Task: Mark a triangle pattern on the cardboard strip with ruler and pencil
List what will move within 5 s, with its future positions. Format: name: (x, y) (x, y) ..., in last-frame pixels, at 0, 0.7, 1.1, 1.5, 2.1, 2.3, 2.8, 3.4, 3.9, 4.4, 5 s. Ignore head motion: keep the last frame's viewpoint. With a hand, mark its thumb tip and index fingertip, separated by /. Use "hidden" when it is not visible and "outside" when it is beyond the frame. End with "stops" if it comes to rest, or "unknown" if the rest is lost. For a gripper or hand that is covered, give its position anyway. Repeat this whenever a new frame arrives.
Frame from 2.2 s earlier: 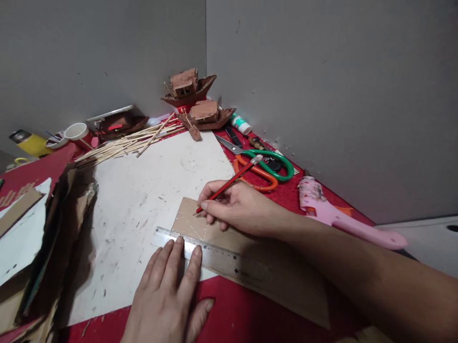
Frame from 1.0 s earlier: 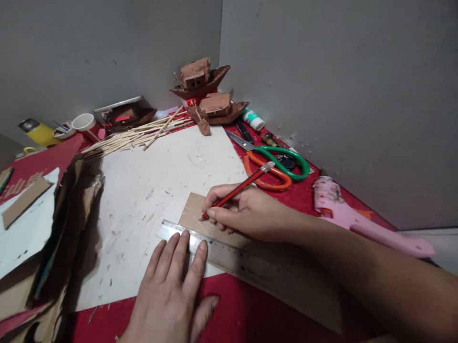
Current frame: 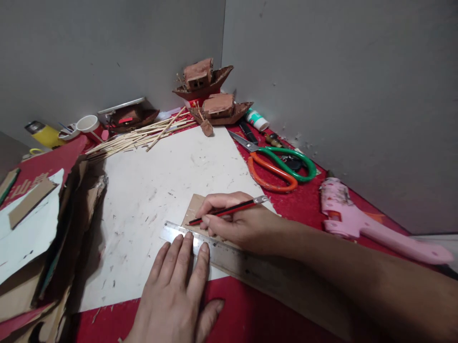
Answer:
brown cardboard strip: (259, 266) (259, 266) (259, 266) (259, 266) (259, 266) (259, 266) (259, 266) (265, 273) (251, 249) (240, 260) (243, 265)
clear plastic ruler: (220, 254) (220, 254) (220, 254) (220, 254) (220, 254) (220, 254) (219, 263) (210, 272) (197, 274) (162, 251) (166, 267)
red and black pencil: (228, 211) (221, 213) (219, 215) (227, 219) (242, 226) (247, 234) (276, 198) (238, 210) (243, 187) (238, 203) (238, 203)
left hand: (218, 292)/(206, 247) (218, 292)/(207, 247) (217, 291)/(206, 247) (217, 292)/(208, 247) (216, 291)/(208, 247) (216, 292)/(208, 248) (215, 303)/(208, 258) (208, 296)/(196, 255) (182, 282)/(180, 265) (166, 261)/(159, 260) (178, 253)/(168, 226)
right hand: (206, 221)/(200, 227) (200, 222)/(194, 229) (200, 225)/(191, 232) (211, 229)/(222, 239) (227, 233)/(244, 243) (229, 238)/(248, 249) (229, 204)/(226, 219) (220, 221)/(216, 206) (215, 198)/(229, 191) (223, 202)/(232, 203) (223, 202)/(231, 204)

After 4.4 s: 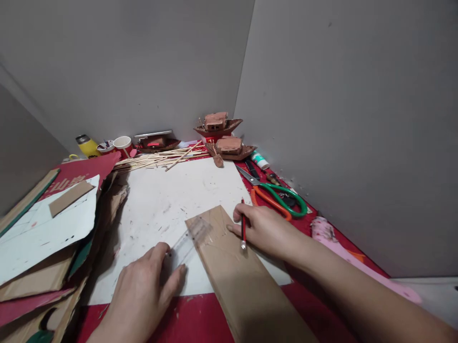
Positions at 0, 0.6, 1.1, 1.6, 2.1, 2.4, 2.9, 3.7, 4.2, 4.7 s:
brown cardboard strip: (242, 279) (244, 284) (246, 283) (250, 284) (254, 284) (254, 281) (252, 280) (249, 276) stops
clear plastic ruler: (175, 255) (177, 270) (194, 260) (214, 272) (218, 260) (218, 260) (217, 261) (211, 261) stops
red and black pencil: (243, 225) (243, 225) (242, 225) (240, 226) (239, 228) (238, 227) (238, 228) (238, 232) stops
left hand: (177, 265)/(170, 264) (189, 259)/(181, 235) (192, 257)/(189, 237) (204, 284)/(209, 257) (212, 289)/(212, 247) (208, 286)/(211, 247) (207, 292)/(213, 253) (204, 305)/(208, 252) (206, 307)/(208, 251) (207, 296)/(209, 249)
right hand: (231, 223)/(238, 224) (231, 222)/(237, 225) (231, 223)/(237, 226) (229, 228)/(233, 225) (229, 231)/(230, 226) (230, 231)/(229, 224) (231, 231)/(226, 221) (232, 231)/(228, 224) (231, 233)/(228, 226) (234, 237)/(228, 226)

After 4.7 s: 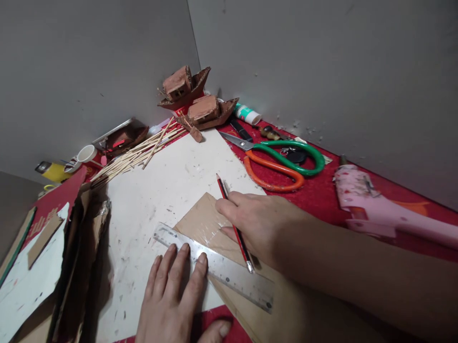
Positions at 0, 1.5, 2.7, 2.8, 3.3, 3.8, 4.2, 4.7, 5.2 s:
brown cardboard strip: (259, 280) (257, 289) (257, 289) (257, 289) (257, 289) (257, 289) (257, 289) (221, 321) outside
clear plastic ruler: (213, 264) (208, 265) (208, 265) (208, 265) (208, 265) (208, 265) (204, 264) (177, 273) (152, 265)
red and black pencil: (235, 224) (208, 214) (189, 211) (189, 212) (190, 216) (194, 222) (210, 194) (224, 244) hidden
left hand: (217, 309)/(204, 257) (222, 319)/(206, 261) (222, 320)/(206, 262) (222, 319)/(206, 262) (223, 319)/(206, 261) (222, 319)/(206, 261) (217, 314)/(200, 262) (185, 308)/(174, 289) (146, 295)/(141, 256)
right hand: (232, 229)/(222, 218) (178, 229)/(178, 228) (173, 230)/(177, 234) (173, 230)/(178, 236) (183, 236)/(189, 249) (190, 246)/(195, 256) (183, 219)/(190, 227) (202, 258)/(213, 244) unknown

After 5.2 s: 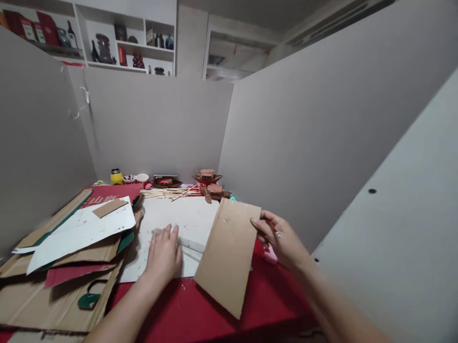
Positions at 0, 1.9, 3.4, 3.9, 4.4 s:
brown cardboard strip: (229, 252) (166, 219) (180, 201) (179, 206) (174, 202)
clear plastic ruler: (179, 242) (197, 248) stops
red and black pencil: (272, 230) (201, 244) stops
scissors with green and orange handles: hidden hidden (238, 207) (236, 207) (227, 225)
left hand: (180, 247)/(180, 231) (178, 231)/(177, 231) (193, 237)/(196, 235) (193, 236)/(193, 236) (185, 228)/(188, 228)

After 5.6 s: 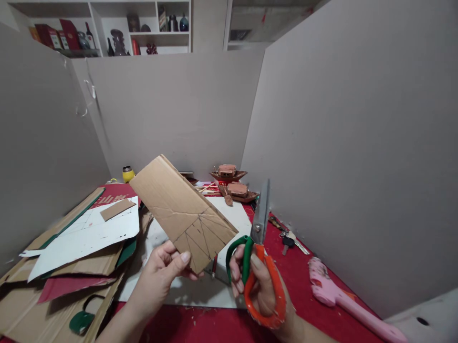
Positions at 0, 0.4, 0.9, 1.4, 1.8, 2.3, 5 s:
brown cardboard strip: (182, 212) (182, 213) (176, 209) (173, 210) (177, 209) (206, 222) (217, 224)
scissors with green and orange handles: (257, 248) (257, 247) (253, 266) (256, 276) (272, 248) (264, 238) (260, 233)
left hand: (193, 253)/(198, 252) (192, 251)/(200, 248) (188, 250)/(194, 247) (185, 249)/(192, 245) (190, 251)/(196, 245) (202, 265)/(210, 256) (205, 266)/(203, 250)
right hand: (248, 253)/(235, 258) (249, 254)/(236, 258) (240, 286)/(228, 275) (248, 301)/(229, 283) (261, 254)/(245, 257) (238, 250)/(238, 247) (231, 247)/(236, 243)

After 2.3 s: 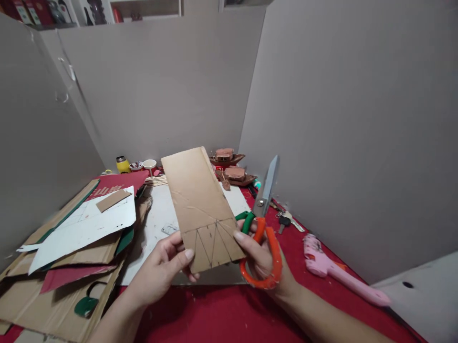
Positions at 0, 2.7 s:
brown cardboard strip: (202, 208) (213, 208)

